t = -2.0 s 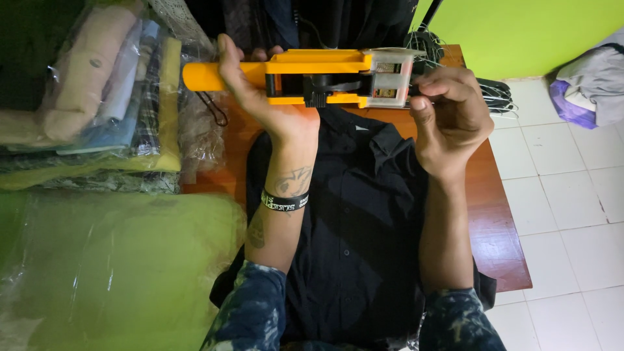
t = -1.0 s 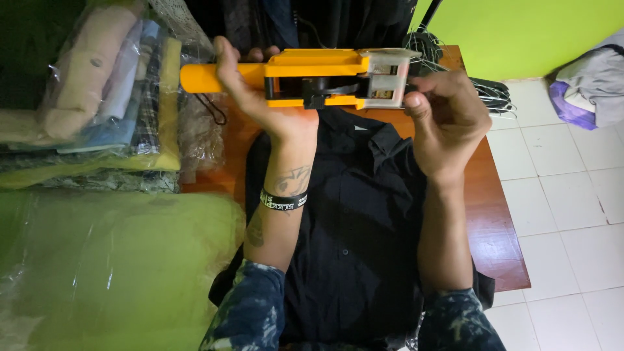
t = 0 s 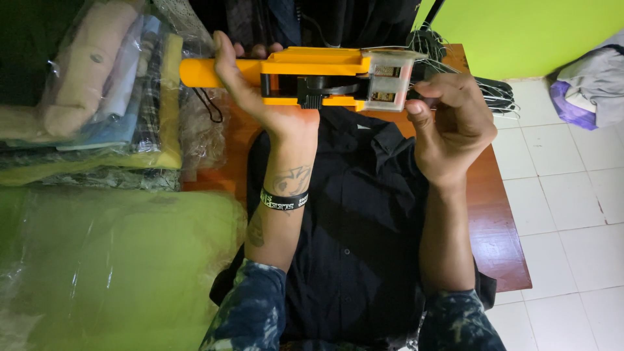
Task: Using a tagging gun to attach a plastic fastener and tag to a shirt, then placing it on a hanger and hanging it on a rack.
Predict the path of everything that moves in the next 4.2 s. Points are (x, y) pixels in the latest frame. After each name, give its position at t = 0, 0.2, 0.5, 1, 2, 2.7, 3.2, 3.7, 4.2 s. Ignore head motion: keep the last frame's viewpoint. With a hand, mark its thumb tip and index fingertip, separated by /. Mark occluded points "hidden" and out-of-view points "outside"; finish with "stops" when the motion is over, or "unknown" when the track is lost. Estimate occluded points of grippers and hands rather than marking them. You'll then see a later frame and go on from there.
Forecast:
yellow price labeling gun: (308, 75) (308, 76) (316, 76) (360, 61) (302, 101) (312, 96) stops
left hand: (218, 50)/(240, 46) (218, 49)/(237, 51) (226, 51)/(244, 47) (266, 16)/(274, 22) (185, 68)/(213, 73) (205, 59)/(224, 65) stops
right hand: (409, 101)/(420, 91) (410, 99)/(423, 88) (413, 96)/(442, 61) (403, 104)/(450, 52) (399, 100)/(405, 86) (416, 101)/(420, 89) stops

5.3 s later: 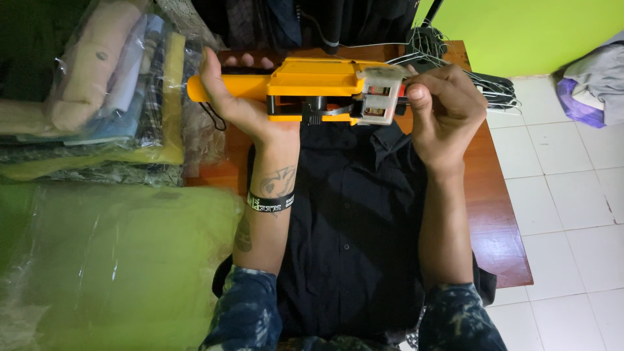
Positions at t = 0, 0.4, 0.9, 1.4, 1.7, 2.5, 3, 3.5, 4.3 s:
left hand: (204, 58)/(223, 62) (206, 57)/(226, 64) (204, 58)/(221, 62) (209, 56)/(225, 60) (206, 58)/(224, 62) (202, 55)/(224, 62) (201, 57)/(224, 61) (199, 56)/(221, 62) (202, 58)/(206, 50)
right hand: (407, 86)/(408, 83) (408, 81)/(409, 86) (402, 84)/(406, 88) (405, 84)/(409, 91) (404, 88)/(407, 87) (399, 94)/(408, 82) (396, 95)/(408, 81) (398, 92)/(403, 79) (395, 96)/(401, 81)

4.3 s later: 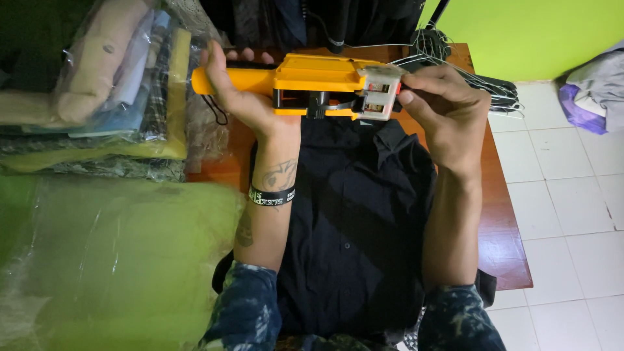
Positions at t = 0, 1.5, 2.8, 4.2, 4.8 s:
right hand: (402, 96)/(408, 81) (405, 93)/(408, 84) (404, 96)/(404, 86) (411, 84)/(407, 78) (408, 83)/(407, 75)

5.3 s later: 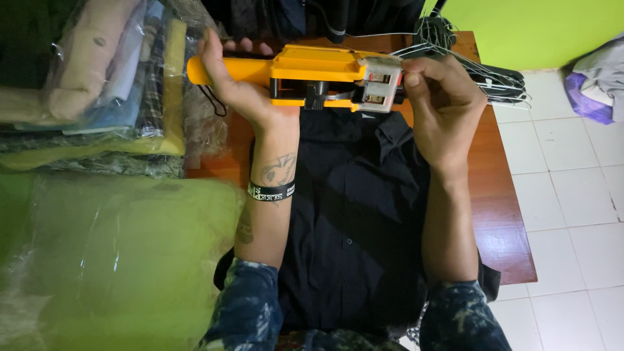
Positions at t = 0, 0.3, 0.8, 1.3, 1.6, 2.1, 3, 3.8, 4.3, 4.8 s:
right hand: (410, 73)/(407, 65) (409, 74)/(407, 67) (405, 77)/(405, 69) (400, 81)/(403, 72) (400, 83)/(404, 69) (403, 78)/(403, 70) (407, 73)/(405, 66) (398, 82)/(402, 72) (396, 84)/(402, 71) (403, 82)/(404, 70)

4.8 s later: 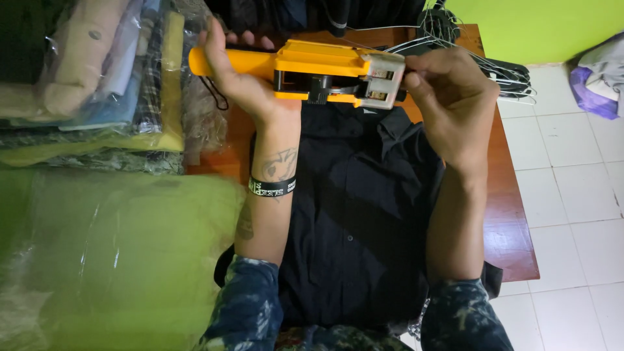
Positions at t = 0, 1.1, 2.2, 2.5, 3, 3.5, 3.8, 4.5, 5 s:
yellow price labeling gun: (313, 70) (312, 70) (310, 70) (310, 71) (311, 71) (310, 71) (309, 71) (308, 70) (366, 65)
left hand: (210, 31)/(214, 31) (209, 30)/(222, 37) (206, 29)/(222, 37) (208, 28)/(221, 36) (209, 29)/(220, 34) (207, 28)/(219, 37) (207, 30)/(223, 41) (212, 26)/(231, 41) outside
right hand: (410, 76)/(411, 64) (408, 74)/(410, 64) (401, 83)/(408, 71) (402, 81)/(408, 69) (405, 76)/(407, 67) (401, 83)/(408, 72) (400, 83)/(408, 70) (372, 123)/(399, 44) (423, 99)/(458, 45)

